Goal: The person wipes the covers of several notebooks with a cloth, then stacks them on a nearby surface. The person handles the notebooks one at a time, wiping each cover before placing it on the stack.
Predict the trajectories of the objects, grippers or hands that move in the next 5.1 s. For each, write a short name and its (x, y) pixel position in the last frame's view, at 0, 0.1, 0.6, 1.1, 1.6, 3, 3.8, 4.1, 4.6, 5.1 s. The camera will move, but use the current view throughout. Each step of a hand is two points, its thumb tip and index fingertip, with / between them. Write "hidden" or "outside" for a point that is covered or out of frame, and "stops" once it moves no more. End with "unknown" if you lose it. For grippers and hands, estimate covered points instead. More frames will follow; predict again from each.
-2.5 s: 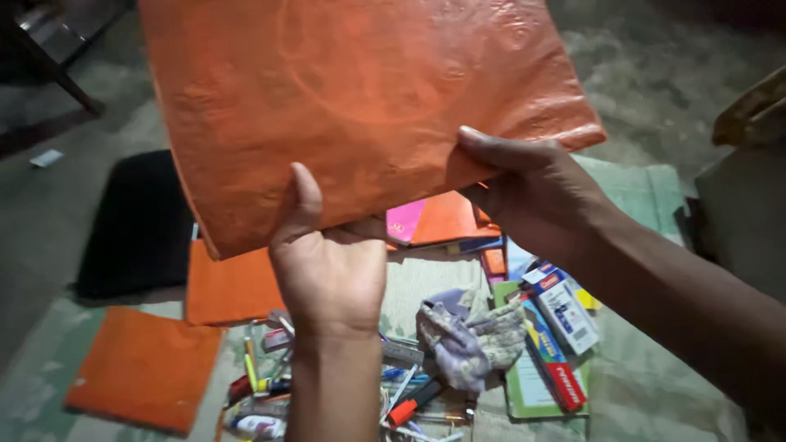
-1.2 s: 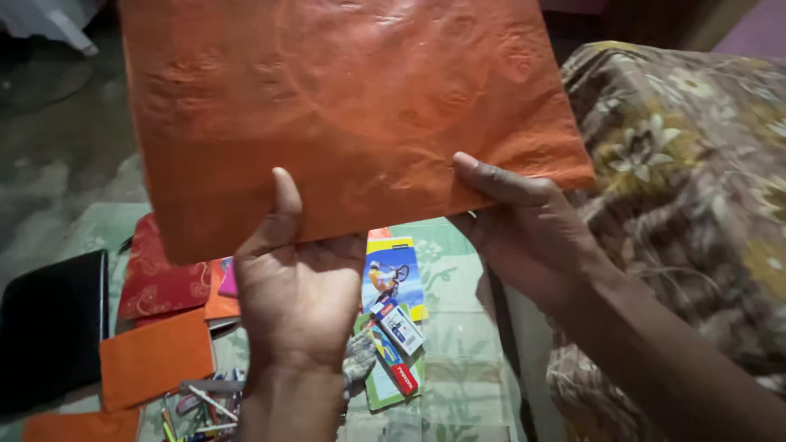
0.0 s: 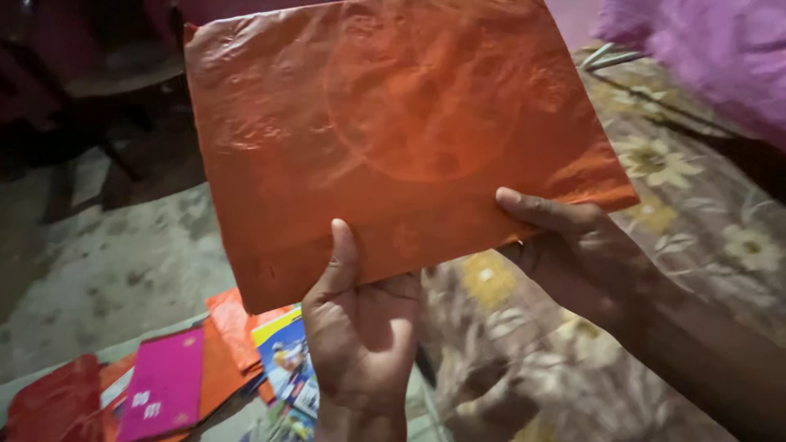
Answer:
thin orange notebook with faint circle on cover: (399, 141) (439, 118) (644, 45) outside outside outside outside outside outside outside
left hand: (324, 228)/(342, 197) (366, 210)/(376, 176) (529, 124)/(537, 93) (596, 62)/(601, 41) outside outside outside outside outside outside
right hand: (516, 189)/(482, 174) (548, 176)/(517, 156) (746, 156)/(664, 163) (766, 117)/outside outside outside outside outside outside outside

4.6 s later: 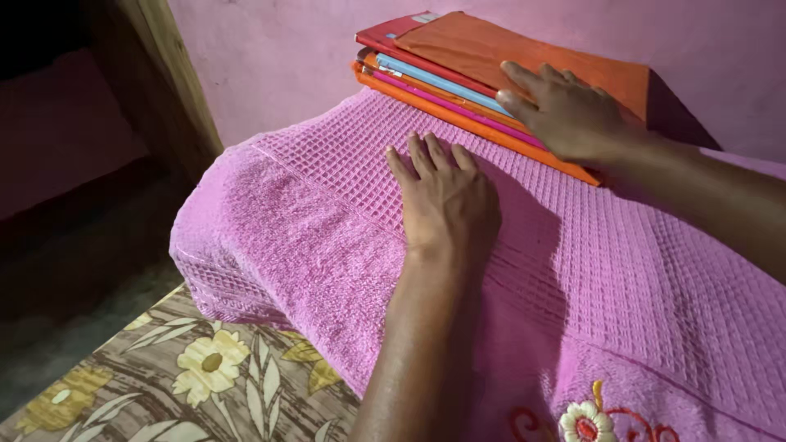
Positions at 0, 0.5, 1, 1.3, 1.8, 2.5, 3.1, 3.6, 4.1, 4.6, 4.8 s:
thin orange notebook with faint circle on cover: (522, 59) (529, 66) (530, 70) (532, 102) (532, 102) (532, 102) (532, 102) (532, 102) (532, 102) hidden hidden
left hand: (473, 185)/(445, 142) (475, 178)/(444, 141) (474, 181)/(445, 142) (465, 182)/(441, 142) (461, 178)/(451, 175) (462, 250)/(405, 199) (451, 345)/(428, 259) outside/(342, 421) unknown
right hand: (502, 102)/(511, 64) (521, 133)/(547, 74) (505, 154)/(557, 78) (526, 176)/(535, 93) (528, 211)/(517, 183) (508, 204)/(502, 184) (481, 304)/(487, 253) outside/(384, 368) unknown

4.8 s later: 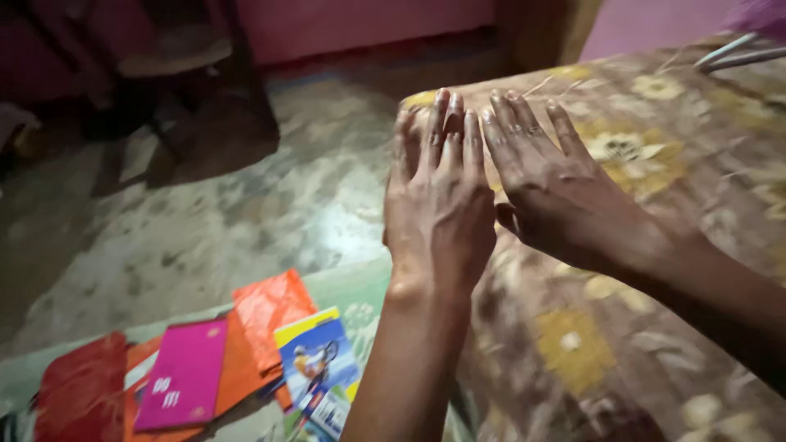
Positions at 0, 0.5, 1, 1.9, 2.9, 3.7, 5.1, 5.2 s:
left hand: (500, 209)/(467, 111) (309, 324)/(283, 232) outside/(46, 337) outside outside outside outside outside
right hand: (496, 210)/(491, 117) (352, 315)/(327, 222) (173, 404)/(114, 312) outside outside outside outside outside

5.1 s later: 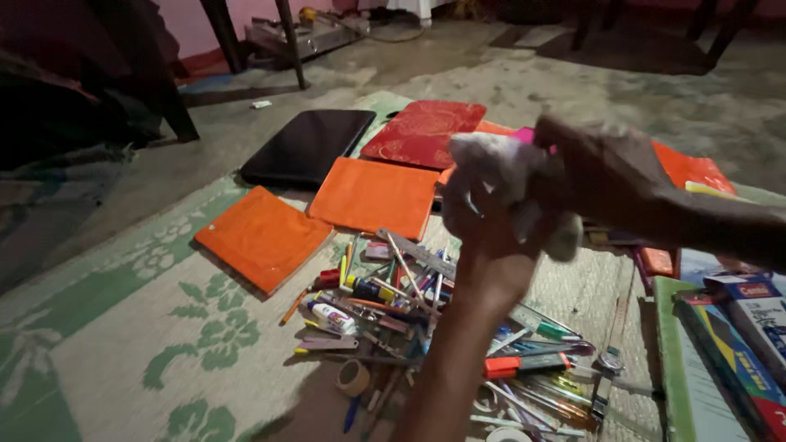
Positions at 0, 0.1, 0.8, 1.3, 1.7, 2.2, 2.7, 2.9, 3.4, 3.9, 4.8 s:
thick glossy orange notebook: (375, 196) (375, 196) (375, 196) (375, 196) (375, 196) (375, 196) (375, 196) (375, 196) (375, 196) (372, 197) (451, 208)
purple and white cloth: (510, 182) (511, 160) (652, 19) (633, 119) (457, 199) (415, 213) (406, 210) (402, 211) (403, 206) (426, 215) (585, 141)
left hand: (537, 217)/(494, 160) (527, 176)/(489, 138) (535, 31)/(585, 20) (528, 201)/(523, 184) (381, 233)/(395, 214) (365, 259)/(363, 214) (359, 271)/(364, 235) (357, 264)/(361, 241) (359, 268)/(356, 246) (369, 217)/(369, 228) (438, 216)/(431, 208)
right hand: (534, 187)/(542, 143) (527, 165)/(536, 118) (591, 32)/outside (573, 149)/(574, 91) (468, 237)/(443, 194) (430, 231)/(426, 211) (405, 216)/(402, 214) (405, 216)/(402, 218) (402, 216)/(404, 220) (431, 226)/(432, 220) (540, 203)/(547, 177)

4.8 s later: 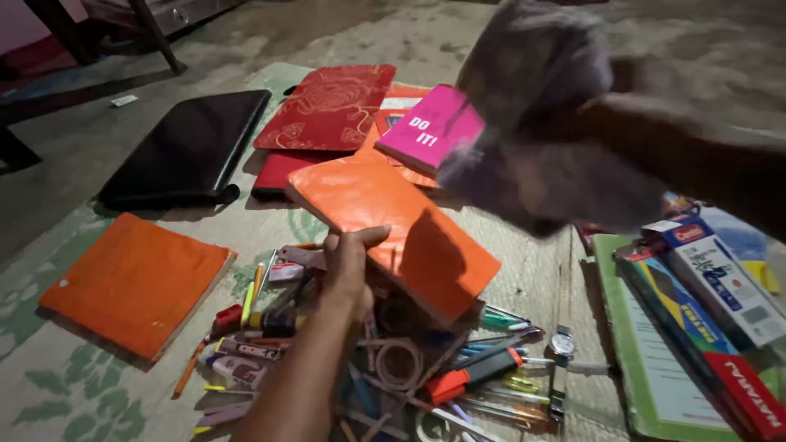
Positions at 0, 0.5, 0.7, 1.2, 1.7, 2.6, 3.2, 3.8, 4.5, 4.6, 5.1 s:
thick glossy orange notebook: (395, 233) (564, 212) (570, 216) (633, 279) (568, 219) (500, 213) (492, 235) (578, 243) (527, 230) (524, 232) (621, 283)
purple and white cloth: (540, 123) (544, 184) (560, 148) (551, 181) (676, 179) (578, 243) (575, 273) (569, 226) (560, 222) (553, 239) (535, 241)
left hand: (384, 231)/(375, 220) (495, 173)/(502, 154) (488, 186)/(504, 170) (488, 193)/(523, 198) (432, 160)/(465, 151) (466, 147)/(492, 167) (433, 208)/(468, 205) (449, 196)/(503, 169) (393, 203)/(452, 170) (390, 206)/(448, 177) (471, 230)/(549, 227)
right hand: (498, 201)/(497, 163) (508, 177)/(498, 117) (539, 150)/(583, 68) (522, 176)/(518, 113) (601, 186)/(560, 196) (545, 221)/(526, 169) (524, 281)/(495, 210) (521, 256)/(507, 165) (549, 202)/(539, 149) (532, 221)/(523, 157) (494, 247)/(437, 176)

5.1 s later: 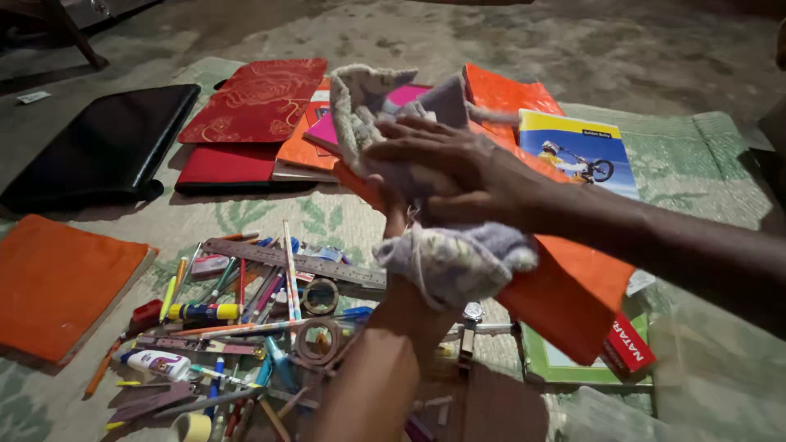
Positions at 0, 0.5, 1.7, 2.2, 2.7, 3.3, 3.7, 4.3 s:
thick glossy orange notebook: (504, 239) (463, 205) (362, 134) (407, 120) (421, 111) (400, 106) (448, 52) outside
purple and white cloth: (436, 203) (479, 152) (584, 330) stops
left hand: (404, 203)/(478, 201) (372, 176)/(427, 152) (286, 146)/(325, 119) (364, 121)/(397, 100) (417, 144)/(421, 123) (387, 139)/(384, 112) (436, 93)/(424, 72) outside
right hand: (427, 221)/(370, 148) (475, 139)/(443, 105) (418, 239)/(411, 217) (499, 178)/(452, 166) (522, 131)/(487, 122) (488, 138)/(475, 122) (555, 96)/(566, 82) outside

